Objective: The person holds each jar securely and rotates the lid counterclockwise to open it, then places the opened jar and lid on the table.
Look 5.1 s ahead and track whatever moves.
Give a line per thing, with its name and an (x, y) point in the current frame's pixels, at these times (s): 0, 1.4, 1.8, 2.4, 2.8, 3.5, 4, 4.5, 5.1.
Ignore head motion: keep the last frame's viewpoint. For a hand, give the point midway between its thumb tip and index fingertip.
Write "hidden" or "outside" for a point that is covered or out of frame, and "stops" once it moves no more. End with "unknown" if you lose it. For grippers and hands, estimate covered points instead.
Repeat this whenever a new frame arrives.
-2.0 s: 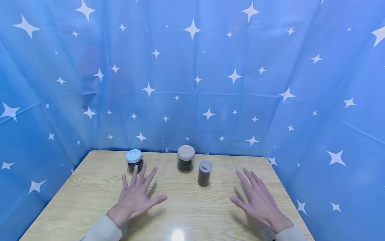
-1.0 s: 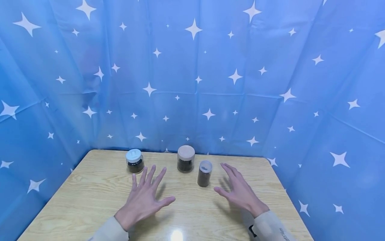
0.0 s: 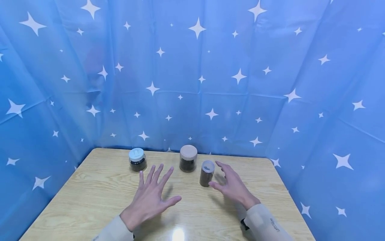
slim clear jar with dark contents: (206, 177) (207, 178) (207, 182) (205, 190) (203, 195) (204, 203) (204, 205) (202, 206) (200, 204)
translucent round lid: (208, 166) (209, 166) (210, 170) (206, 177) (202, 183) (201, 191) (203, 194) (201, 193) (201, 189)
left hand: (181, 183) (187, 186) (190, 186) (197, 186) (205, 187) (210, 193) (212, 196) (211, 196) (212, 191)
right hand: (217, 172) (211, 173) (211, 177) (208, 185) (204, 191) (203, 197) (205, 198) (203, 199) (202, 195)

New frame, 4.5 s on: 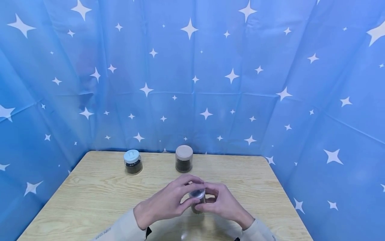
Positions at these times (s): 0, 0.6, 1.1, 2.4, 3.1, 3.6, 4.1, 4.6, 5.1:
translucent round lid: (197, 192) (196, 188) (195, 186) (196, 192) (195, 189) (193, 186) (194, 185) (194, 183) (194, 187)
left hand: (207, 195) (208, 190) (207, 189) (204, 194) (203, 192) (202, 188) (203, 186) (203, 186) (205, 189)
right hand: (198, 198) (197, 194) (197, 193) (197, 198) (196, 195) (195, 192) (196, 191) (196, 190) (196, 193)

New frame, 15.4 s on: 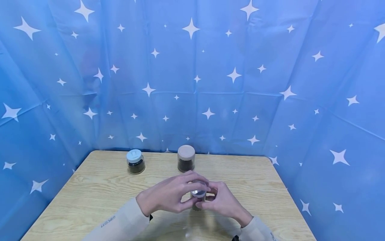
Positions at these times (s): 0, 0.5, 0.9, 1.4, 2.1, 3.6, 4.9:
slim clear jar with dark contents: (198, 203) (198, 202) (196, 203) (196, 203) (198, 200) (203, 193) (208, 191)
translucent round lid: (199, 191) (198, 191) (198, 190) (198, 187) (197, 185) (184, 178) (172, 177)
left hand: (207, 197) (208, 195) (208, 193) (209, 190) (208, 186) (196, 180) (182, 179)
right hand: (200, 198) (200, 197) (198, 195) (199, 195) (200, 194) (204, 191) (209, 188)

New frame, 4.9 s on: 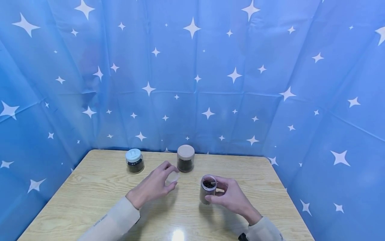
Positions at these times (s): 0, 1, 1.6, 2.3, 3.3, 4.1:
slim clear jar with dark contents: (208, 191) (210, 189) (211, 188) (212, 187) (218, 182) (223, 180)
left hand: (182, 178) (177, 182) (176, 184) (176, 184) (177, 178) (179, 176)
right hand: (209, 188) (212, 186) (214, 186) (214, 185) (221, 179) (226, 176)

